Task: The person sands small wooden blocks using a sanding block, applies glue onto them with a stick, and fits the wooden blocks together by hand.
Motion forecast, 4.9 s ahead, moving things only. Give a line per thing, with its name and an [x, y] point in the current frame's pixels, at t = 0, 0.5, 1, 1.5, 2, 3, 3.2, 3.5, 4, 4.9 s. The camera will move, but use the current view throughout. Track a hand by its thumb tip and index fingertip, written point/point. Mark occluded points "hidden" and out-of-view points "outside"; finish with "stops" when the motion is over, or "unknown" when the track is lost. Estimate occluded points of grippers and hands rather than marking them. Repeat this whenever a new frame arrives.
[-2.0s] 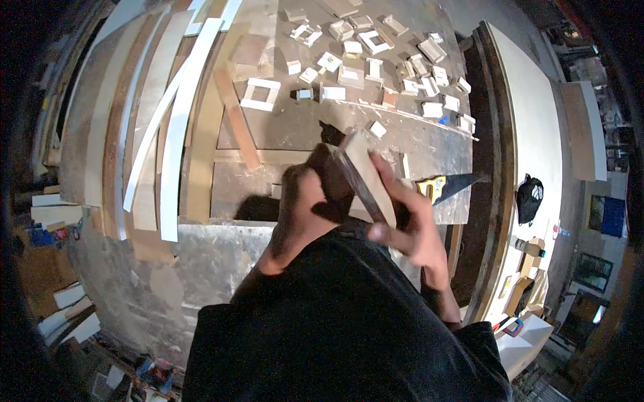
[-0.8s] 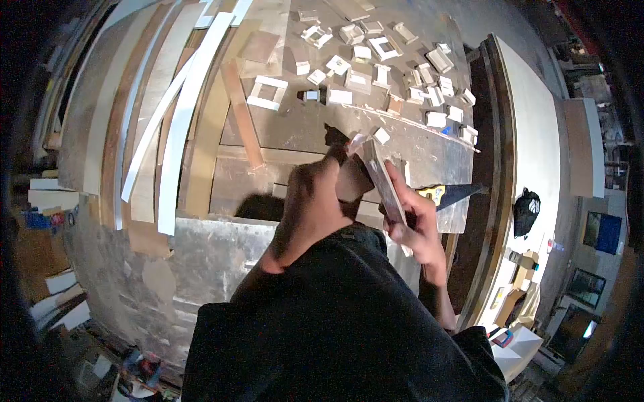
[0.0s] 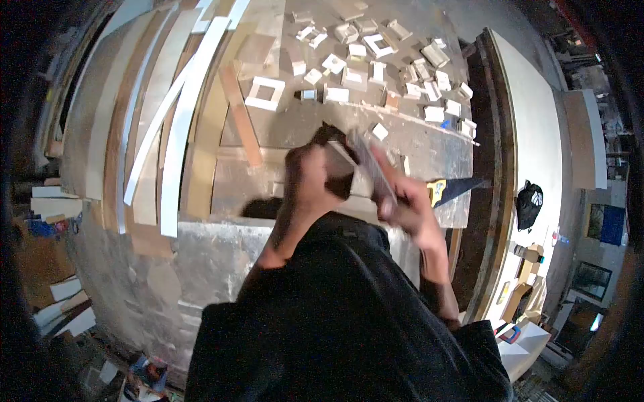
wooden sanding block with dark sandpaper: [372, 173] [367, 166] [386, 170] [376, 157] [384, 160] [383, 174] [375, 181] [390, 177] [368, 187] [372, 173]
long wooden block with a white face: [339, 166] [335, 164] [306, 157] [328, 162] [320, 160] [324, 175] [313, 174] [317, 167] [336, 197] [345, 190]
left hand: [349, 177]/[340, 149] [345, 172]/[339, 143] [315, 160]/[301, 140] [331, 173]/[322, 142] [346, 177]/[329, 149] [346, 184]/[331, 161] [343, 191]/[322, 163] [339, 183]/[329, 157] [355, 218]/[354, 197] [359, 213]/[358, 191]
right hand: [377, 214]/[371, 171] [359, 218]/[375, 154] [386, 217]/[392, 163] [368, 206]/[378, 150] [381, 203]/[388, 155] [376, 236]/[392, 165] [370, 235]/[383, 174] [382, 228]/[399, 164] [379, 250]/[374, 181] [382, 234]/[374, 172]

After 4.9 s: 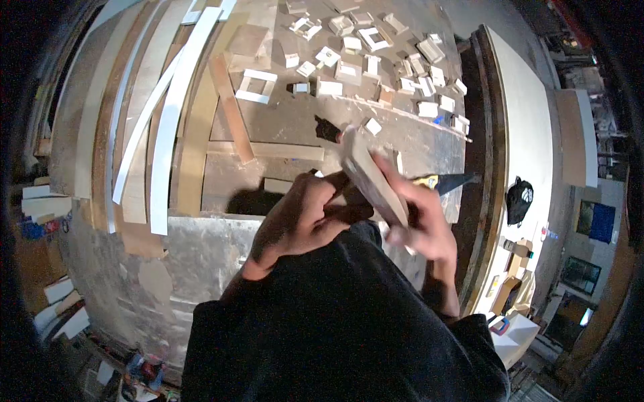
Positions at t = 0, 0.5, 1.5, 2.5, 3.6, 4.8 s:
wooden sanding block with dark sandpaper: [374, 179] [394, 181] [408, 203] [399, 194] [391, 176] [381, 157]
long wooden block with a white face: [347, 196] [370, 195] [359, 192] [359, 197] [361, 190] [319, 139]
left hand: [362, 220]/[360, 197] [389, 221]/[381, 197] [374, 209]/[367, 199] [377, 199]/[358, 191] [359, 169]/[362, 163] [293, 113]/[310, 119]
right hand: [384, 241]/[377, 178] [412, 235]/[401, 162] [409, 256]/[411, 192] [410, 237]/[402, 178] [374, 228]/[401, 159] [360, 193]/[393, 138]

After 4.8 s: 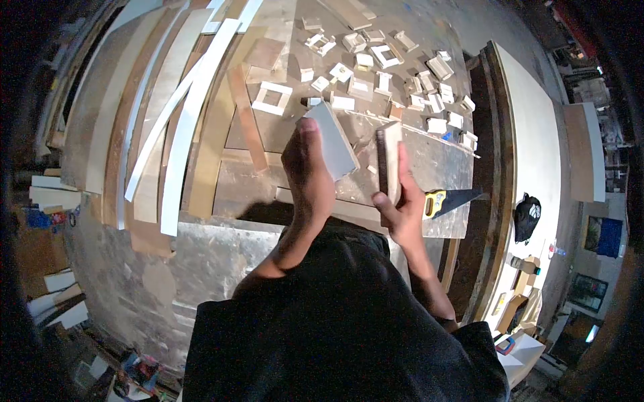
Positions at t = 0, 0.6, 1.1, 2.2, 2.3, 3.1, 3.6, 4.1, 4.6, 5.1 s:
wooden sanding block with dark sandpaper: [388, 163] [386, 165] [396, 177] [405, 173] [385, 200] [416, 176] [419, 182] [404, 189] [396, 194] [395, 176]
long wooden block with a white face: [331, 143] [340, 152] [350, 153] [357, 175] [349, 167] [391, 192] [385, 197] [362, 172] [375, 200] [374, 187]
left hand: [308, 117]/[323, 125] [351, 149]/[337, 140] [358, 151]/[341, 141] [377, 182]/[359, 164] [367, 174]/[349, 158] [389, 191]/[391, 176] [384, 199]/[390, 180] [374, 184]/[367, 153] [384, 217]/[377, 188] [383, 194]/[377, 169]
right hand: [368, 197]/[400, 146] [373, 190]/[395, 151] [382, 212]/[401, 154] [401, 215]/[404, 157] [376, 228]/[383, 184] [406, 215]/[422, 167] [403, 212]/[426, 171] [384, 234]/[420, 177] [393, 238]/[390, 188] [397, 210]/[402, 169]

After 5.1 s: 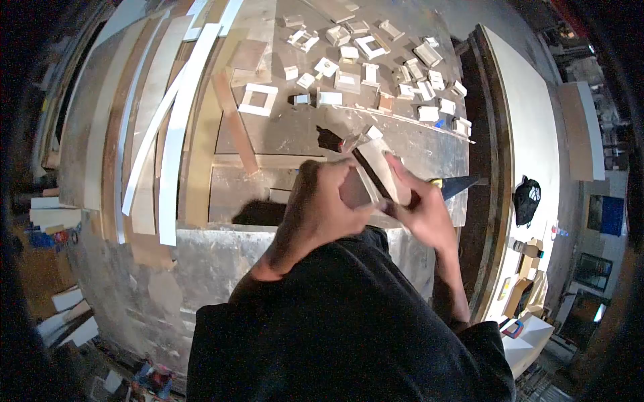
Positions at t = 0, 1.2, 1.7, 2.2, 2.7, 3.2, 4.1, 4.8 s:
wooden sanding block with dark sandpaper: [382, 173] [387, 167] [401, 172] [396, 184] [401, 170] [397, 167] [400, 169] [404, 183]
long wooden block with a white face: [358, 188] [347, 216] [340, 197] [338, 203] [357, 241] [367, 253] [350, 234] [346, 217]
left hand: [369, 195]/[360, 169] [359, 243]/[365, 205] [333, 164]/[351, 162] [315, 166]/[345, 162] [371, 191]/[381, 185] [383, 218]/[382, 204] [361, 190]/[355, 200] [334, 165]/[343, 176]
right hand: [386, 208]/[389, 165] [389, 222]/[391, 166] [391, 235]/[410, 161] [383, 245]/[402, 167] [382, 215]/[407, 146] [381, 213]/[405, 145] [381, 218]/[407, 149] [389, 241]/[410, 166]

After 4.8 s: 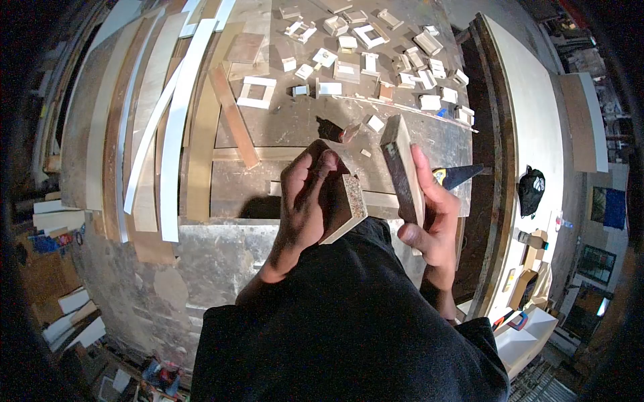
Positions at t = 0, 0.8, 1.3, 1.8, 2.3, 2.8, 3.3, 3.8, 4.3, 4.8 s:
wooden sanding block with dark sandpaper: [402, 171] [338, 173] [379, 143] [429, 149] [431, 144] [431, 153] [431, 153] [431, 153] [434, 149] [435, 143]
long wooden block with a white face: [343, 208] [319, 179] [293, 163] [277, 184] [297, 177] [291, 180] [331, 167] hidden hidden hidden
small square wooden block with a white face: [324, 177] [324, 177] [324, 177] [324, 177] [324, 177] [340, 175] [371, 171] [413, 164] [463, 171] [499, 156]
left hand: [330, 154]/[340, 165] [308, 141]/[309, 143] [255, 126]/[271, 127] [269, 154]/[281, 164] [277, 151]/[308, 151] [277, 162]/[285, 151] [335, 173]/[341, 148] [401, 169]/[397, 152] [456, 185]/[453, 158] [485, 162]/[485, 137]
right hand: [389, 233]/[411, 154] [355, 223]/[360, 155] [378, 180]/[389, 144] [420, 159]/[437, 161] [421, 149]/[443, 152] [327, 184]/[329, 169] [383, 168]/[363, 151] [410, 171]/[416, 152] [428, 156]/[443, 148] [429, 156]/[437, 146]

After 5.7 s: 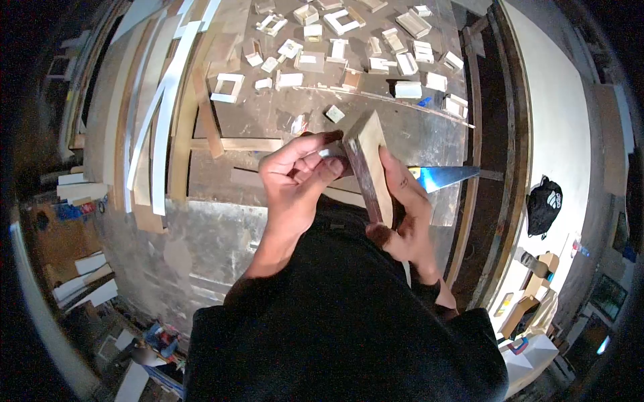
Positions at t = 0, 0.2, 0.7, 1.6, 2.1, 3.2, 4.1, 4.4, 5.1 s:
wooden sanding block with dark sandpaper: [369, 169] [367, 174] [382, 169] [367, 151] [389, 166] [359, 188] [373, 172] [371, 175] [367, 168]
small square wooden block with a white face: [333, 153] [319, 144] [320, 142] [322, 136] [305, 149] [318, 186] [324, 207] [328, 193] [334, 145]
left hand: [335, 161]/[325, 131] [320, 148]/[310, 122] [311, 145]/[297, 124] [331, 145]/[318, 123] [304, 162]/[286, 138] [309, 199]/[303, 177] [311, 208]/[309, 185] [313, 190]/[311, 173] [334, 156]/[325, 129]
right hand: [367, 228]/[377, 151] [362, 230]/[380, 153] [377, 224]/[388, 151] [363, 219]/[379, 145] [375, 222]/[389, 152] [357, 257]/[377, 174] [365, 233]/[389, 156] [365, 238]/[384, 155] [383, 231]/[374, 161]

